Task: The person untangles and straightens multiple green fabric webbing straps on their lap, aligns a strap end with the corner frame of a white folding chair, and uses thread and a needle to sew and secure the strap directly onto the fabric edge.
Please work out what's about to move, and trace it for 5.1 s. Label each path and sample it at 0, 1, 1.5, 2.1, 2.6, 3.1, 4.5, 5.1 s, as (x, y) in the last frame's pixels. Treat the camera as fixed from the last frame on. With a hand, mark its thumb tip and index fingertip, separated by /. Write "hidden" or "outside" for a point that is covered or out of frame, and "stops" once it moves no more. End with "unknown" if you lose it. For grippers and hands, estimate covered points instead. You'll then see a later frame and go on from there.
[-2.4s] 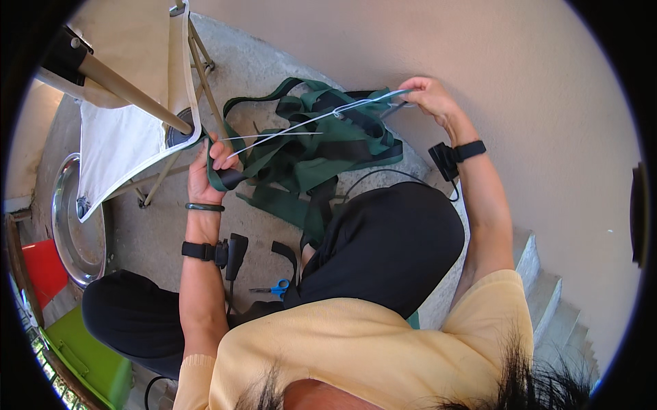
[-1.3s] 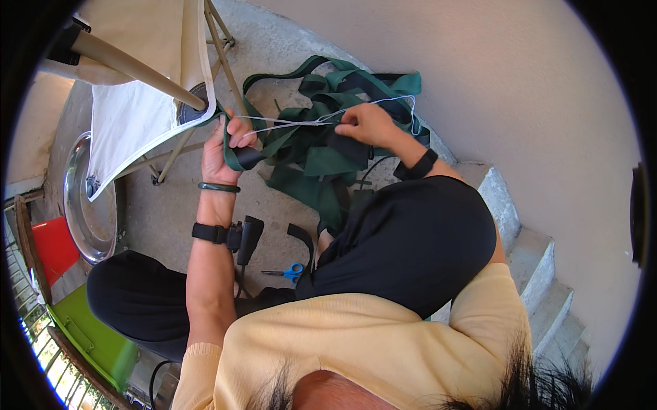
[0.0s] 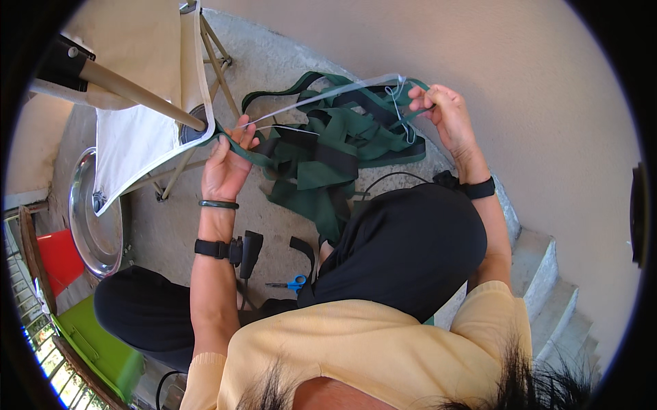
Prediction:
long green webbing strap: (328, 149) (296, 171) (296, 175) (298, 173) (297, 161) (309, 155) (318, 160) (318, 160)
narrow green fabric strip: (417, 85) (268, 120) (232, 126) (240, 116) (265, 79) (299, 77) (287, 108) (308, 108)
white thread with needle: (344, 90) (265, 146) (267, 149) (266, 148) (268, 146) (269, 130) (300, 134) (303, 137)
left hand: (222, 136)/(231, 128) (222, 135)/(233, 130) (224, 134)/(236, 130) (222, 134)/(230, 133) (225, 134)/(236, 132) (224, 134)/(238, 129) (277, 130)/(286, 115) (287, 143)/(298, 137)
right hand: (429, 92)/(425, 103) (252, 112)/(258, 123) (236, 123)/(241, 133) (246, 109)/(246, 118) (275, 69)/(273, 78) (309, 74)/(306, 85) (300, 90)/(299, 107) (327, 74)/(338, 101)

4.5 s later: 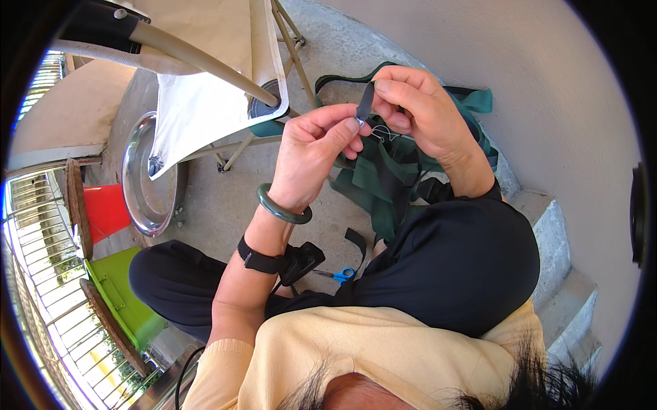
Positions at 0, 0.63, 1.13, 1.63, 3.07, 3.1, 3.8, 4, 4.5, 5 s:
narrow green fabric strip: (366, 100) (388, 105) (353, 118) (362, 125) (353, 120) (352, 120) (340, 136) (325, 143) (302, 223) (289, 226)
white thread with needle: (378, 130) (381, 134) (370, 132) (365, 133) (366, 135) (366, 135) (370, 127) (362, 128) (344, 131) (343, 136)
left hand: (354, 122)/(364, 108) (363, 138)/(375, 133) (354, 129)/(362, 121) (350, 127)/(360, 122) (357, 129)/(359, 129) (357, 130)/(359, 131) (325, 124)/(334, 125) (315, 135)/(325, 136) (242, 271)/(241, 269) (226, 269)/(228, 268)
right hand: (383, 84)/(380, 102) (411, 71)/(422, 102) (383, 99)/(387, 91) (371, 124)/(368, 115) (372, 128)/(370, 123) (372, 128)/(370, 124) (391, 110)/(388, 107) (381, 119)/(380, 116) (354, 139)/(360, 128) (351, 135)/(345, 130)

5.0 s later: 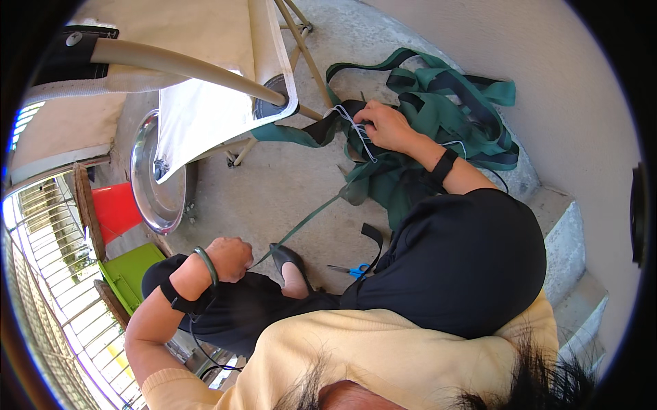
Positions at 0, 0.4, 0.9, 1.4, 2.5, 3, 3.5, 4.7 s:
narrow green fabric strip: (303, 222) (286, 208) (318, 209) stops
white thread with needle: (357, 128) (364, 116) (389, 25) hidden outside (283, 122) (251, 172) (333, 177)
left hand: (240, 270)/(241, 268) (217, 246)/(220, 245) (320, 165)/(334, 119) (357, 84)/(355, 14) (134, 195)/(142, 197) (97, 209)/(98, 205) (103, 233)/(106, 232) (98, 246)/(99, 247)
right hand: (366, 127)/(359, 122) (384, 100)/(385, 100) outside/(419, 11) unknown

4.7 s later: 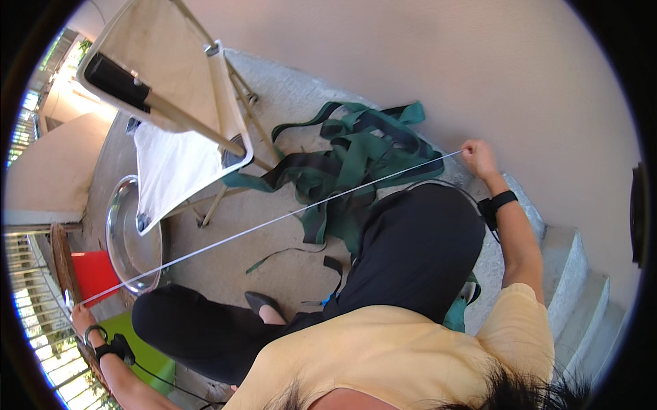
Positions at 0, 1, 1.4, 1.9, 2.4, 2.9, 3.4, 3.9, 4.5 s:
long green webbing strap: (349, 159) (349, 159) (349, 159) (349, 159) (326, 183) (327, 185) (325, 180) (325, 177) (330, 173)
white thread with needle: (287, 215) (310, 195) (319, 184) (327, 184) (312, 191) (311, 189) (312, 188) (312, 193) (316, 190)
left hand: (79, 304)/(80, 305) (299, 175)/(306, 175) (307, 163)/(314, 161) (306, 179)/(315, 178) (229, 185)/(224, 179) (217, 168)/(212, 164) (176, 159)/(179, 149) (158, 168)/(163, 153) (180, 157)/(190, 143)
right hand: (466, 151)/(466, 152) (317, 191)/(313, 185) (324, 177)/(322, 171) (324, 164)/(322, 162) (256, 134)/(253, 132) (243, 144)/(236, 131) (259, 125)/(255, 106) (264, 117)/(265, 117) (280, 119)/(280, 118)

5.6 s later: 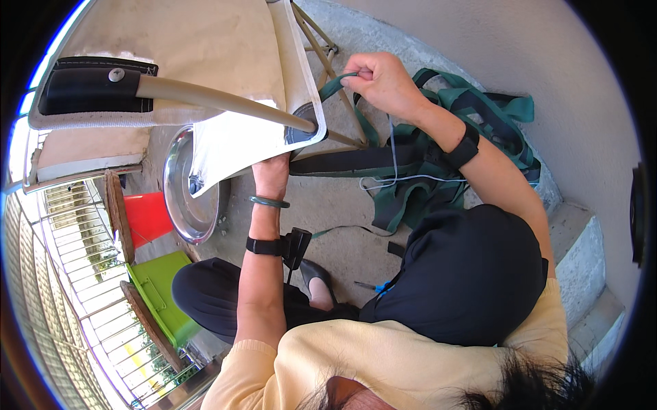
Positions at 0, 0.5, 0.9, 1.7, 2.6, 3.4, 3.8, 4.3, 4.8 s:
long green webbing strap: (416, 154) (419, 153) (419, 156) (443, 149) (442, 147) (442, 149) (441, 149) (439, 153) (438, 154)
white thread with needle: (394, 176) (396, 175) (396, 176) hidden hidden hidden (457, 181) (447, 181) (431, 178)
left hand: (290, 142)/(283, 130) (293, 139)/(290, 129) (278, 130)/(259, 117) (310, 171)/(305, 170) (351, 159)/(344, 175) (357, 181)/(358, 166) (349, 170)/(351, 152) (342, 154)/(349, 146) (341, 158)/(345, 149)
right hand: (346, 84)/(353, 84) (351, 81)/(356, 82) (341, 94)/(349, 94) (358, 135)/(359, 133) (351, 151)/(347, 147) (355, 148)/(353, 144) (352, 152)/(355, 152) (361, 161)/(364, 156) (359, 164)/(363, 167)

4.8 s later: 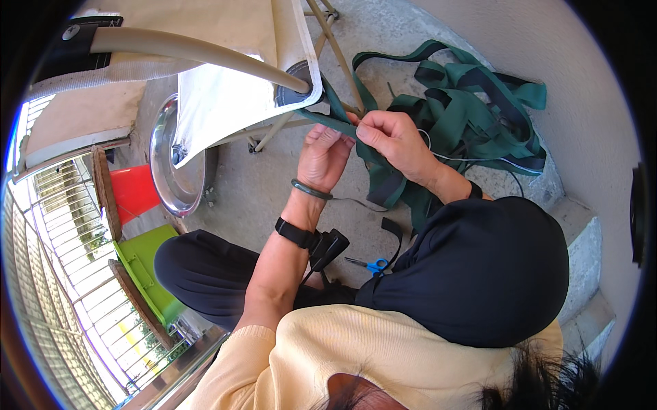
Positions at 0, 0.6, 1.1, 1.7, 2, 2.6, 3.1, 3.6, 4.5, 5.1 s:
long green webbing strap: (447, 128) (445, 128) (447, 129) (413, 134) (408, 131) (411, 126) (412, 131) (410, 137) (416, 126) (417, 120)
white thread with needle: (436, 154) (466, 160) (463, 159) (408, 147) (373, 159) (370, 146) (378, 139) (374, 140) (368, 135) (364, 129)
left hand: (337, 126)/(343, 116) (337, 128)/(346, 119) (348, 135)/(350, 119) (317, 145)/(324, 155) (256, 120)/(265, 133) (230, 83)/(245, 70) (254, 99)/(264, 95) (248, 96)/(262, 93) (259, 93)/(242, 78) (314, 53)/(318, 53)
right hand: (358, 133)/(361, 136) (360, 120)/(358, 133) (364, 126)/(360, 136) (305, 63)/(292, 50) (291, 67)/(283, 56) (324, 49)/(315, 39) (358, 72)/(356, 57) (348, 64)/(359, 79) (380, 51)/(374, 47) (354, 43)/(350, 27)

